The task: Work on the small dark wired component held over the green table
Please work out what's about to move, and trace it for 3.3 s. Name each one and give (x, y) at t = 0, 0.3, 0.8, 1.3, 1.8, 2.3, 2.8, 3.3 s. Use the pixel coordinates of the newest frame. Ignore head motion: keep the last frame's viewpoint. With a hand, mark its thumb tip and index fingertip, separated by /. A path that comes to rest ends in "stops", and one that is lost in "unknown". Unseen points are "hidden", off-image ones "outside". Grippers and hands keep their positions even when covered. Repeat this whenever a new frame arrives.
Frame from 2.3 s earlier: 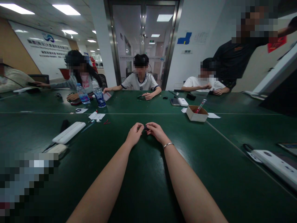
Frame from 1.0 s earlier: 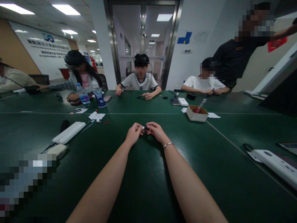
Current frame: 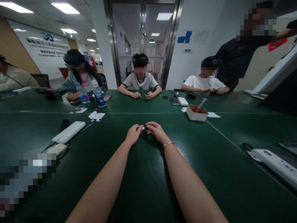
left hand: (142, 125)/(141, 131) (142, 125)/(142, 132) (141, 125)/(141, 134) (143, 126)/(142, 131) (143, 128)/(143, 127) (142, 126)/(142, 129) (141, 124)/(142, 131) (141, 127)/(141, 123)

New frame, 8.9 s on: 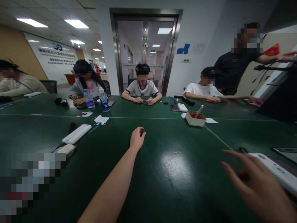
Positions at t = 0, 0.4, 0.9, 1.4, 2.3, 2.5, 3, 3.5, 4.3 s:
left hand: (145, 133)/(144, 129) (143, 130)/(142, 126) (141, 128)/(140, 125) (141, 129)/(142, 128) (141, 126)/(141, 134) (141, 126)/(140, 135) (141, 127)/(141, 133) (142, 128)/(142, 130) (140, 128)/(141, 128)

